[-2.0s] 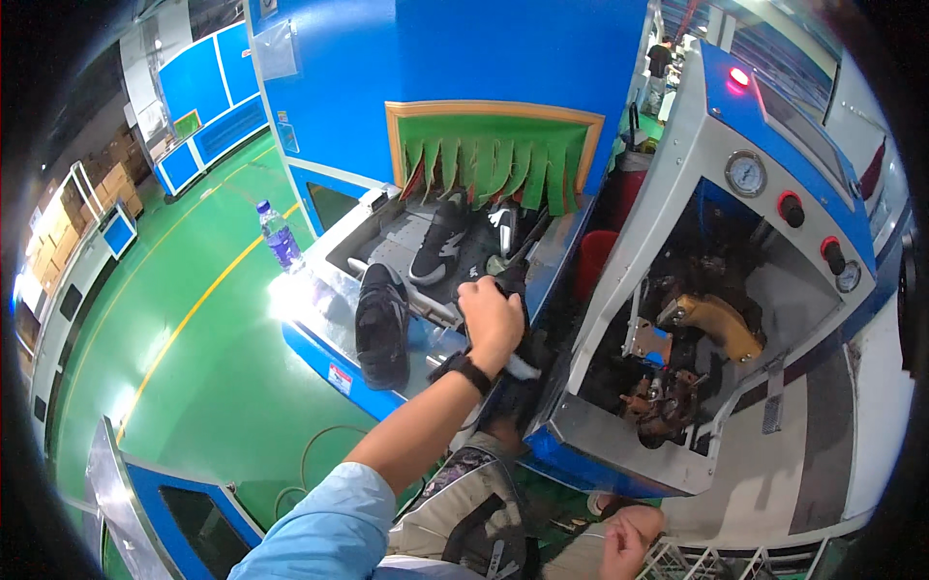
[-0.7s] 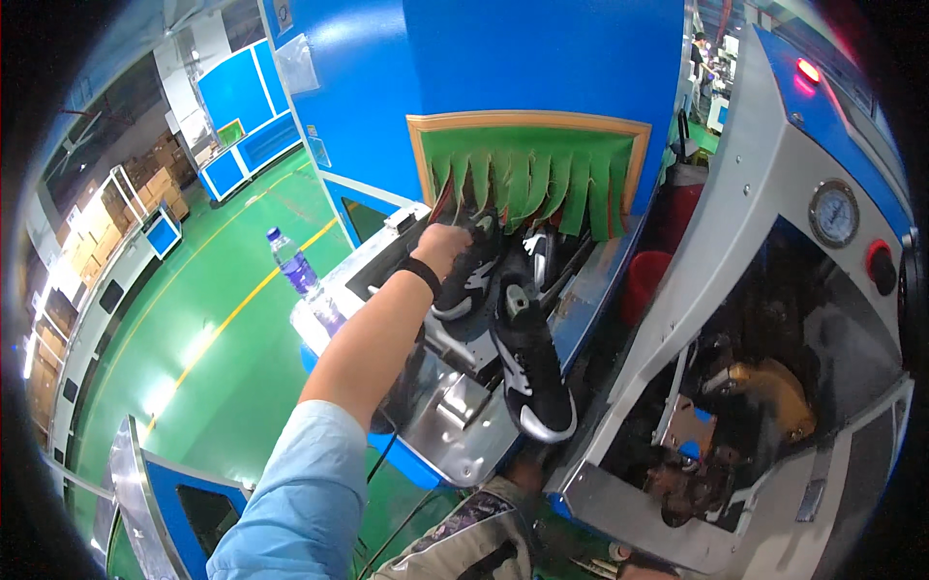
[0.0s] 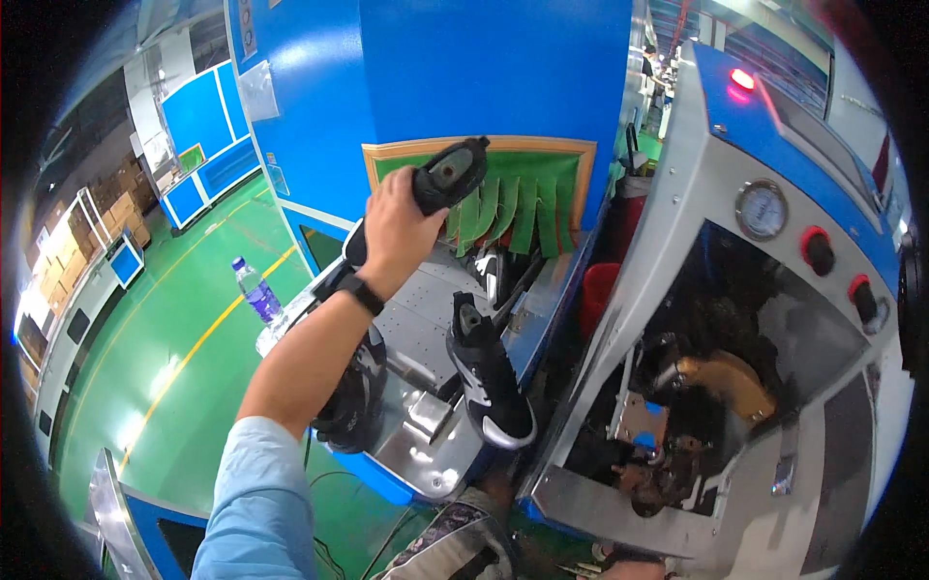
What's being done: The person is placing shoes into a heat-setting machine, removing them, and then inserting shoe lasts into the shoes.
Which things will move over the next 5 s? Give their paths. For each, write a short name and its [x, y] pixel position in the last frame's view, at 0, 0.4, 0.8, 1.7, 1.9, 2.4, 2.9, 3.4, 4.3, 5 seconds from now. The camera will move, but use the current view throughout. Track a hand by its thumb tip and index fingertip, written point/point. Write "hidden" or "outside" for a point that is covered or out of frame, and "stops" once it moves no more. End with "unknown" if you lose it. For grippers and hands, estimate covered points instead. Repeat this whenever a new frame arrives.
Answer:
black and white sneaker: [428, 188] outside outside [736, 473] [720, 457] [726, 477] outside outside outside [437, 576]
green shoe last: hidden hidden hidden hidden hidden hidden [714, 491] [701, 494] outside hidden
left hand: [435, 212]/[414, 173] outside/[516, 527] outside/[540, 578] outside outside outside [555, 576]/outside [501, 571]/[516, 569] [492, 522]/[501, 528] [397, 494]/[439, 471]
right hand: outside/[586, 579] outside/[609, 553] outside [734, 447]/[769, 373] [712, 431]/[755, 365] [738, 447]/[789, 370] outside [688, 564]/[709, 499] outside outside

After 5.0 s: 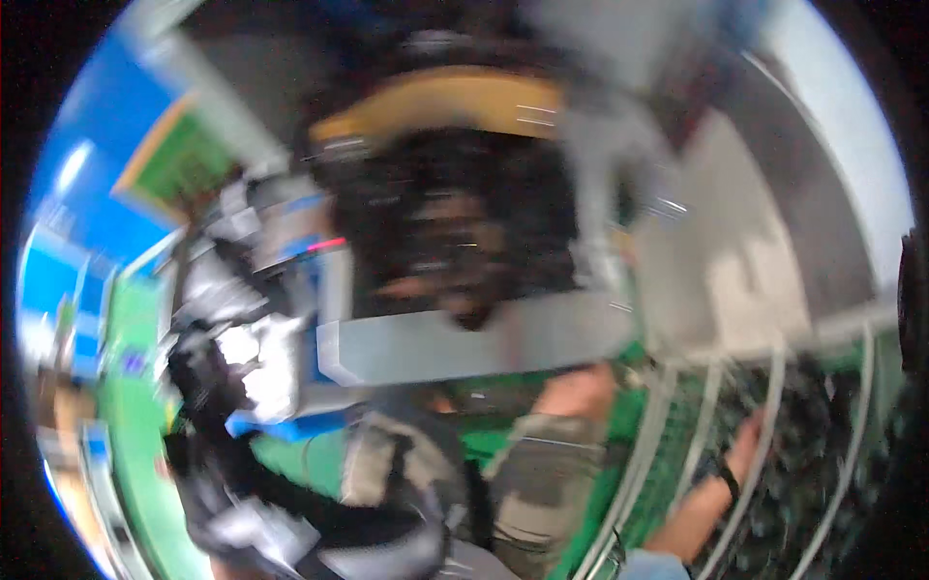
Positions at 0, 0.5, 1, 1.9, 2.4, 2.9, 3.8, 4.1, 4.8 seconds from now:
black and white sneaker: [276, 515] [179, 395] [191, 559] hidden hidden hidden hidden hidden hidden
black and white sneaker: [254, 190] [254, 190] [254, 190] [254, 190] [254, 190] [255, 187] [395, 470] [456, 474] [477, 490]
left hand: [163, 454]/[191, 414] [181, 413]/[171, 410] [210, 424]/[191, 402] unknown
right hand: [769, 437]/[772, 416] [703, 441]/[691, 438] [542, 444]/[547, 428] [611, 350]/[612, 340] [567, 407]/[571, 394] [555, 411]/[560, 402] [361, 563]/[480, 459] [416, 553]/[559, 485] [515, 521]/[539, 392]

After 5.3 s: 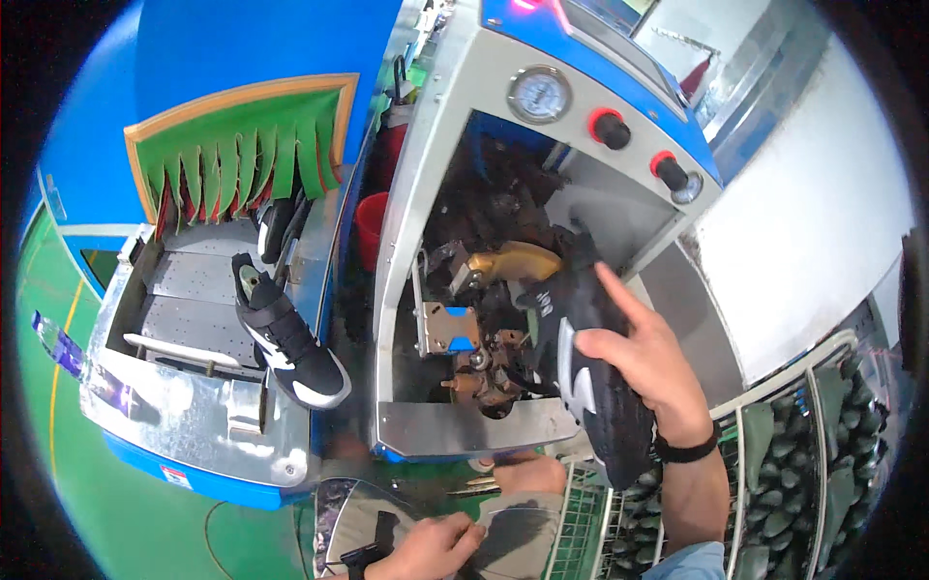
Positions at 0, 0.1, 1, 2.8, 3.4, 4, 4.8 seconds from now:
black and white sneaker: [289, 336] [289, 336] [289, 336] [289, 336] [267, 338] [265, 390] [527, 542]
black and white sneaker: [595, 370] [584, 357] [583, 404] hidden hidden hidden [113, 423]
green shoe last: [517, 438] [518, 428] [527, 319] [637, 546] [640, 539] hidden hidden
right hand: [588, 340]/[603, 272] [562, 328]/[581, 261] [569, 393]/[627, 312] [640, 553]/[641, 543] [644, 554]/[641, 540] [571, 525]/[569, 520] [538, 527]/[509, 508]

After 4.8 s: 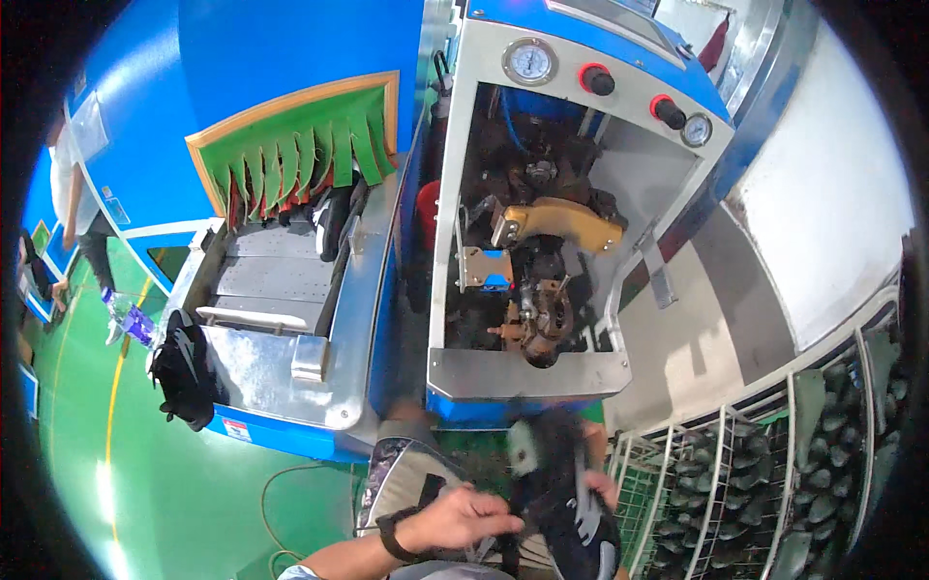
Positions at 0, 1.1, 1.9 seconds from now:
black and white sneaker: [566, 496] [608, 285] [562, 494]
green shoe last: [523, 447] hidden [578, 302]
left hand: [510, 537]/[495, 535] [520, 344]/[533, 353] [533, 445]/[562, 460]
right hand: [579, 480]/[553, 459] [600, 252]/[607, 193] [576, 527]/[605, 458]

